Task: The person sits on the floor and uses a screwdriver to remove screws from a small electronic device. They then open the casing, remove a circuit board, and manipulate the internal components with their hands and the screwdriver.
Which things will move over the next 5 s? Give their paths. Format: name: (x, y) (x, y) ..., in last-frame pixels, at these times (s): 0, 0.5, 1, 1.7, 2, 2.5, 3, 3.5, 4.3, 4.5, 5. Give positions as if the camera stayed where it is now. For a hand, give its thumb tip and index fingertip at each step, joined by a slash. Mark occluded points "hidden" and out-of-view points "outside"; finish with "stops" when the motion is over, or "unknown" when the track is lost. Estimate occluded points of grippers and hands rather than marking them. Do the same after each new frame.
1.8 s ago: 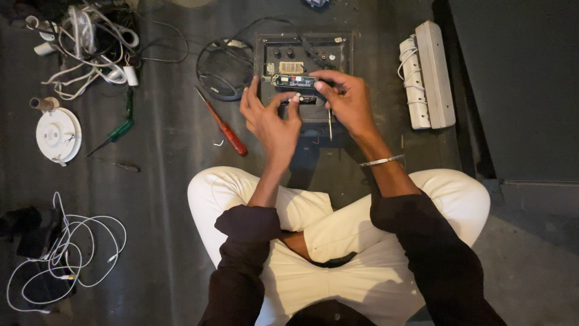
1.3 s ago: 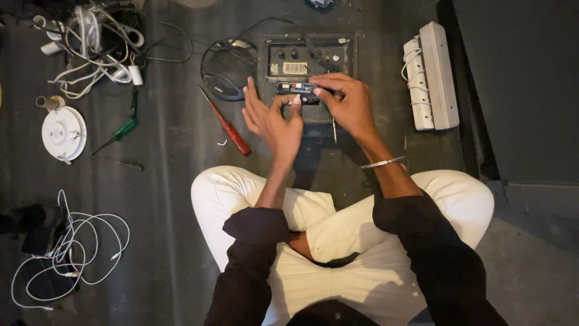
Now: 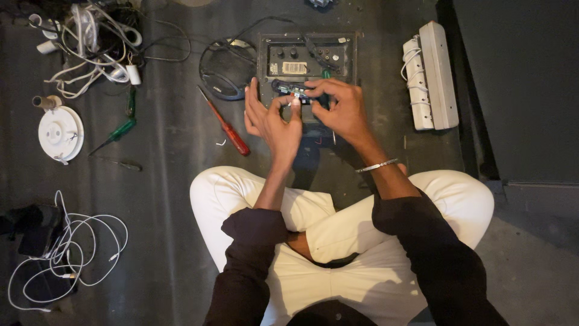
right hand: (314, 103)/(313, 95) (315, 101)/(312, 93) (315, 103)/(313, 96) (314, 105)/(306, 91) (313, 104)/(309, 93) (315, 104)/(311, 95) (316, 107)/(309, 95) (307, 105)/(309, 93) (313, 103)/(303, 93) (311, 103)/(302, 94) (310, 102)/(305, 82)

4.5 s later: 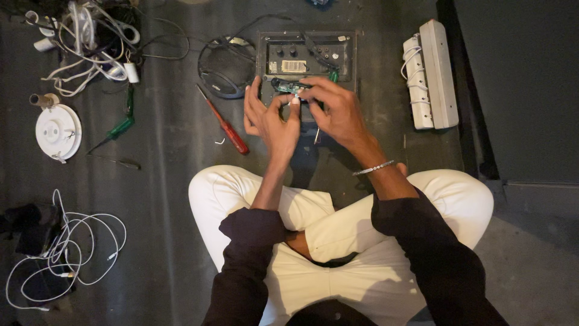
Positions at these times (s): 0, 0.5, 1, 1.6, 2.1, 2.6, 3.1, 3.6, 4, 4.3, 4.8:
right hand: (311, 102)/(302, 94) (310, 102)/(305, 81) (309, 105)/(306, 90) stops

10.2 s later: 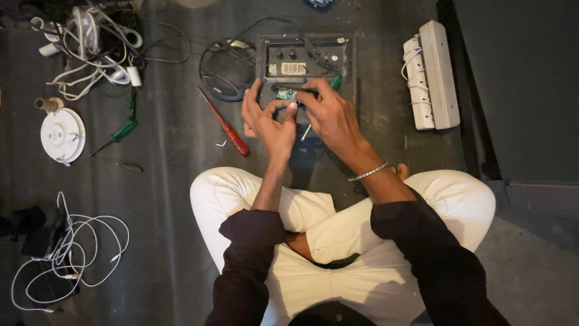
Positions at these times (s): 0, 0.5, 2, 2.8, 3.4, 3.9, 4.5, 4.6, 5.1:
left hand: (297, 107)/(291, 107) (298, 108)/(294, 103) (288, 98)/(281, 85) (292, 100)/(284, 83) (286, 101)/(283, 82) (286, 102)/(280, 83) (286, 103)/(282, 83) stops

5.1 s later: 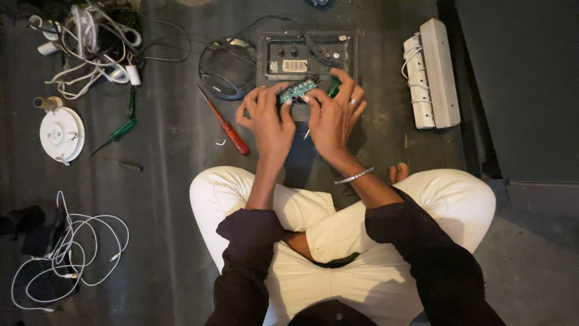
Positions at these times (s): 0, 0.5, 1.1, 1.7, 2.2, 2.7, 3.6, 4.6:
left hand: (288, 103)/(285, 85) (288, 106)/(288, 86) (285, 105)/(286, 84) (281, 112)/(289, 82) (297, 105)/(295, 83) (292, 104)/(299, 82) (293, 102)/(297, 91) (296, 104)/(296, 93)

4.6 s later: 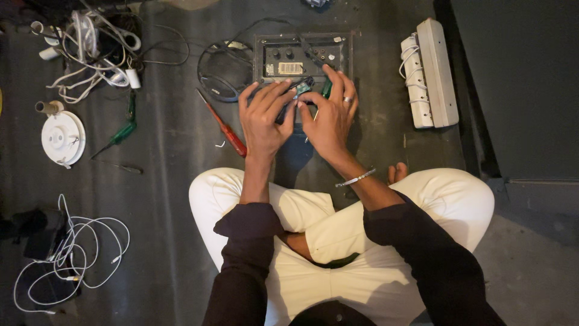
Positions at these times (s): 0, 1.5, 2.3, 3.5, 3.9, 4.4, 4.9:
left hand: (292, 104)/(293, 93) (291, 105)/(293, 94) (285, 100)/(281, 81) (289, 104)/(282, 83) (289, 104)/(288, 95) (288, 101)/(287, 94) (287, 100)/(288, 89)

